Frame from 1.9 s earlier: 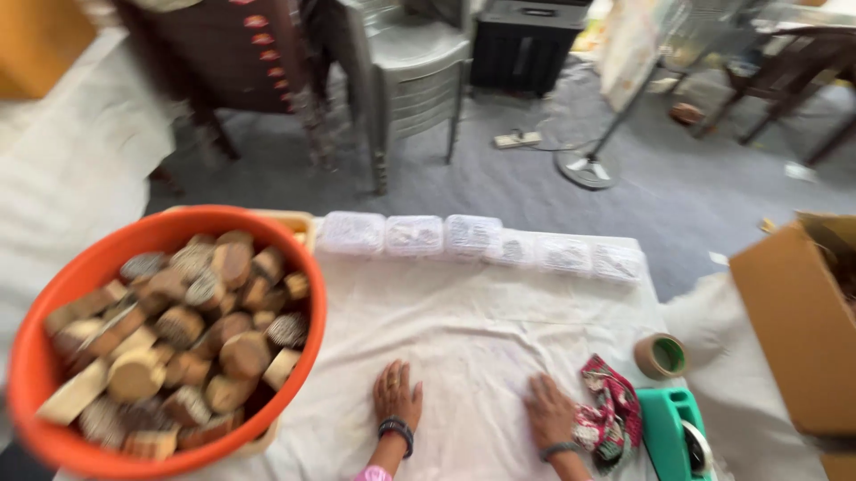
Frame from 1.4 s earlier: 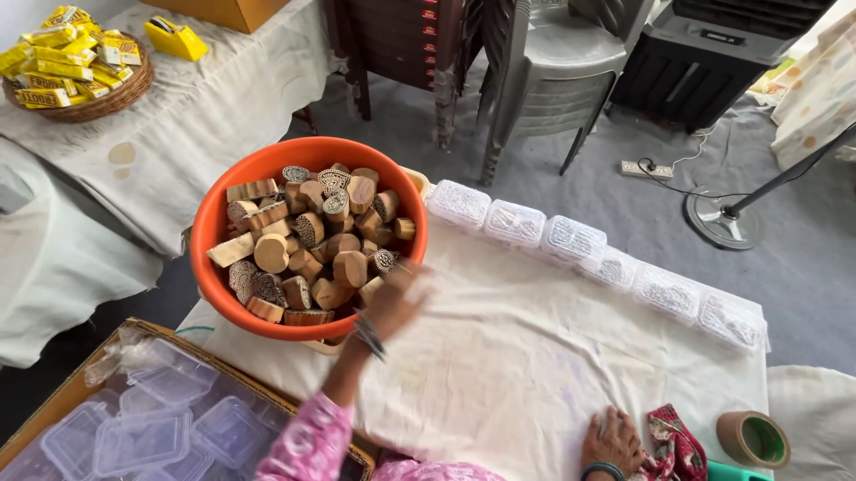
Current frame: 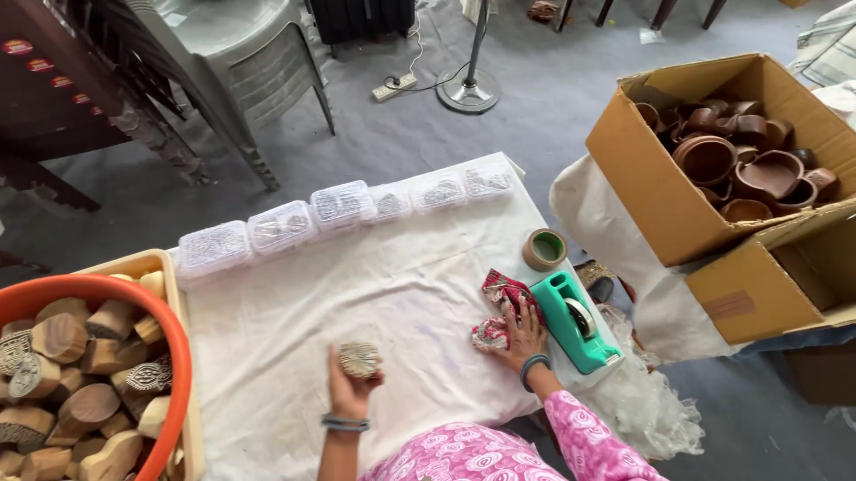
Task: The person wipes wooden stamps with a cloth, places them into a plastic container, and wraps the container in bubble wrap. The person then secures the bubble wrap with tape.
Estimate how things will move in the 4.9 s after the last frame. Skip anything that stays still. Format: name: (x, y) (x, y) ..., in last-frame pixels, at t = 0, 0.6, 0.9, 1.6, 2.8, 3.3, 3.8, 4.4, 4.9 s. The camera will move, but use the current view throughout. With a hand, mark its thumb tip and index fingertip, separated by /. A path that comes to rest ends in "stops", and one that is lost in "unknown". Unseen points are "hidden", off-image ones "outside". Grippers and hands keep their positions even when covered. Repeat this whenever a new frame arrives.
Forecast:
oval carved wooden stamp: (357, 359) (437, 317) (439, 320) (414, 321) (420, 314) (417, 309) (410, 301) (421, 294) (414, 299)
red patterned cloth: (502, 310) (482, 317) (456, 302) (428, 315) (448, 306) (451, 336) (457, 319) (448, 321) (444, 321)
left hand: (329, 348)/(365, 348) (410, 299)/(436, 302) (423, 301)/(446, 306) (401, 304)/(424, 296) (400, 298)/(429, 300) (397, 291)/(418, 292) (395, 291)/(406, 294) (416, 294)/(409, 288) (411, 301)/(402, 300)
right hand: (482, 350)/(505, 299) (487, 311)/(492, 294) (449, 309)/(447, 290) (434, 340)/(431, 321) (452, 286)/(453, 271) (438, 316)/(434, 312) (452, 307)/(450, 297) (445, 303)/(445, 289) (438, 306)/(437, 289)

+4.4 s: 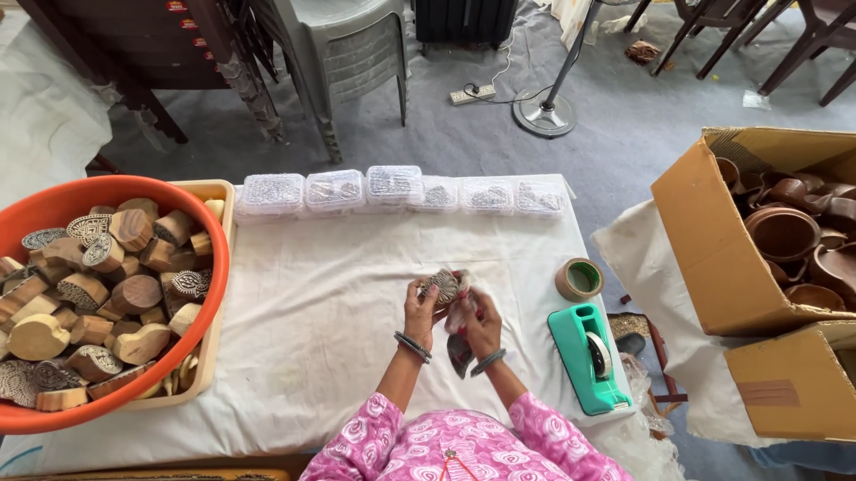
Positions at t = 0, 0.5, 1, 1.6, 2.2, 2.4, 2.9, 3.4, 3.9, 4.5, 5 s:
oval carved wooden stamp: (440, 289) (432, 293) (436, 289) (434, 293) (438, 295) (445, 296) (454, 297) (448, 304) (442, 300) (429, 289) (436, 290)
red patterned cloth: (460, 321) (456, 320) (459, 330) (456, 329) (465, 323) (464, 323) (469, 330) (472, 292) (459, 291) (474, 320) (462, 322)
left hand: (435, 287)/(430, 280) (429, 293)/(421, 291) (439, 291)/(429, 282) (437, 296)/(426, 284) (438, 296)/(438, 293) (445, 300)/(437, 295) (465, 316)/(446, 280) (462, 317)/(444, 283) (455, 313)/(439, 282) (447, 300)/(428, 274) (449, 301)/(437, 275)
right hand: (461, 302)/(464, 289) (454, 303)/(457, 287) (459, 311)/(462, 297) (453, 314)/(458, 298) (462, 323)/(462, 305) (467, 307)/(471, 290) (470, 297)/(472, 277) (464, 315)/(453, 293) (456, 315)/(446, 301) (479, 302)/(478, 288) (463, 293)/(457, 284)

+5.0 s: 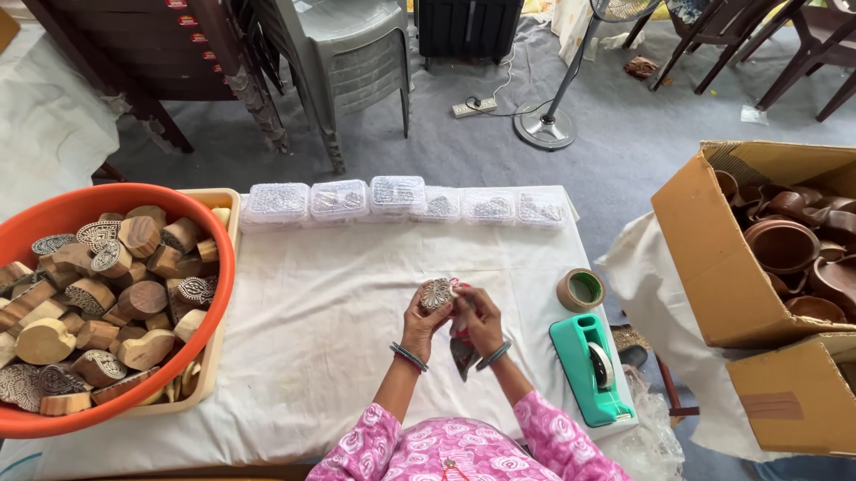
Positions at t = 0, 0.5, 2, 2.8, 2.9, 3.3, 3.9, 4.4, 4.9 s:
red patterned cloth: (461, 327) (472, 323) (464, 341) (463, 318) (463, 312) (466, 332) (463, 305) (461, 303) (482, 322)
left hand: (449, 306)/(437, 280) (442, 300)/(435, 291) (439, 297)/(440, 288) (439, 299)/(435, 294) (436, 298)/(433, 293) (434, 299)/(444, 297) (421, 290)/(447, 299) (428, 289)/(452, 299) (412, 291)/(440, 294)
right hand: (463, 298)/(458, 289) (474, 294)/(475, 282) (464, 307)/(461, 294) (453, 324)/(454, 311) (454, 329)/(452, 313) (465, 314)/(468, 298) (451, 305)/(449, 294) (450, 318)/(447, 307) (481, 296)/(480, 286)

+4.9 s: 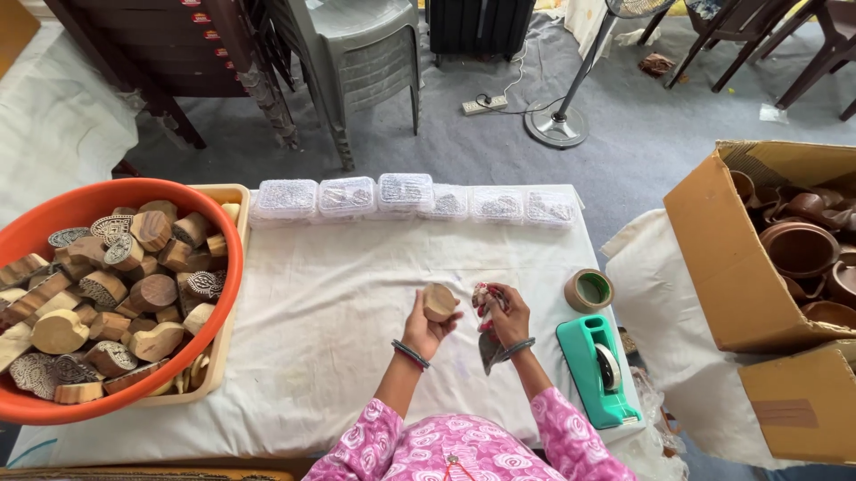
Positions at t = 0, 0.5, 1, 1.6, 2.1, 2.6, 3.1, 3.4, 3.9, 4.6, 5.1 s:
oval carved wooden stamp: (439, 302) (448, 296) (442, 301) (449, 308) (436, 314) (434, 322) (449, 325) (451, 323) (453, 318) (454, 321) (443, 317)
red patterned cloth: (488, 322) (472, 336) (492, 327) (508, 325) (508, 325) (505, 316) (466, 316) (470, 327) (470, 336) (460, 329) (460, 361)
left hand: (419, 290)/(446, 293) (441, 293)/(444, 284) (453, 313)/(430, 282) (458, 322)/(442, 289) (447, 312)/(434, 304) (426, 308)/(430, 313) (445, 309)/(449, 314) (440, 310)/(446, 315) (449, 313)/(446, 310) (462, 321)/(462, 308) (426, 300)/(441, 299)
right hand: (488, 296)/(487, 286) (460, 315)/(466, 302) (488, 322)/(496, 294) (464, 304)/(466, 309) (516, 351)/(521, 316) (505, 317)/(512, 303) (470, 331)/(464, 309) (472, 340)/(465, 318) (475, 332)/(476, 305) (467, 320)/(474, 295) (473, 340)/(474, 323)

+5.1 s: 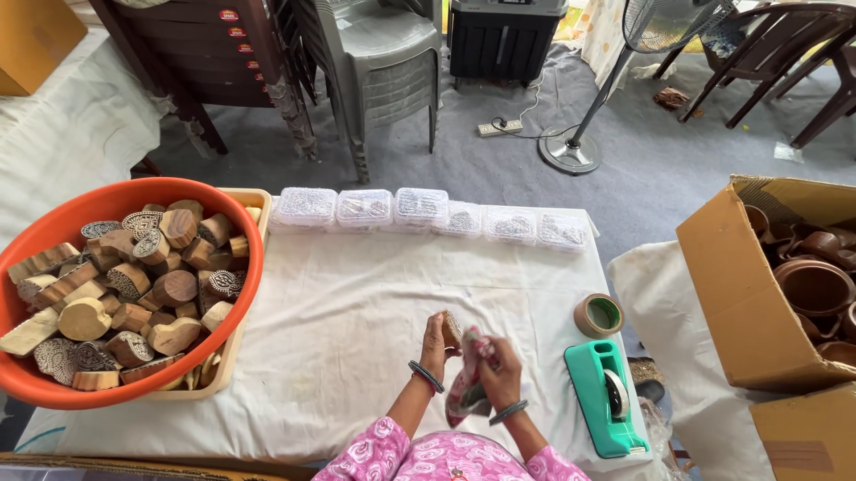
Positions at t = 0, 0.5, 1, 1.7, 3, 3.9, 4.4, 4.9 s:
red patterned cloth: (469, 374) (457, 377) (465, 375) (450, 357) (470, 345) (486, 355) (481, 355) (499, 361)
left hand: (435, 313)/(450, 314) (431, 317)/(454, 323) (457, 333)/(463, 324) (440, 323)/(466, 327) (450, 322)/(457, 311) (429, 308)/(453, 308) (437, 312)/(456, 313) (431, 320)/(438, 321)
right hand: (480, 356)/(482, 339) (464, 356)/(466, 342) (473, 351)/(475, 343) (462, 354)/(461, 334) (468, 341)/(464, 324) (491, 329)/(492, 319) (471, 350)/(467, 333) (496, 346)/(496, 329)

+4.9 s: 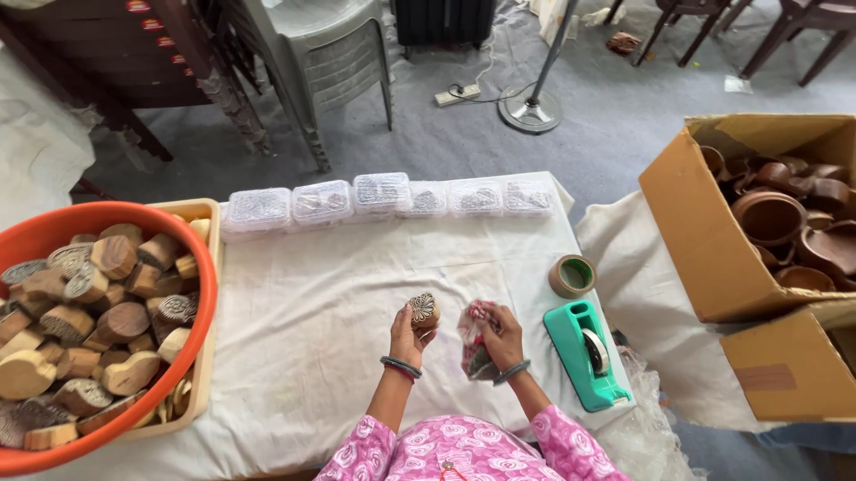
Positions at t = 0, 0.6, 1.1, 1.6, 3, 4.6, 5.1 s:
oval carved wooden stamp: (423, 311) (449, 310) (472, 322) (485, 289) (491, 303) stops
red patterned cloth: (477, 338) (487, 359) (470, 352) stops
left hand: (408, 305)/(416, 304) (437, 313)/(431, 310) (448, 335)/(440, 318) (366, 378)/(366, 369) (120, 359)/(77, 346) (126, 298)/(114, 295) (42, 304)/(36, 297)
right hand: (476, 322)/(474, 305) (480, 345)/(480, 323) (451, 326)/(452, 310) (488, 284)/(497, 275) (497, 329)/(505, 322) unknown

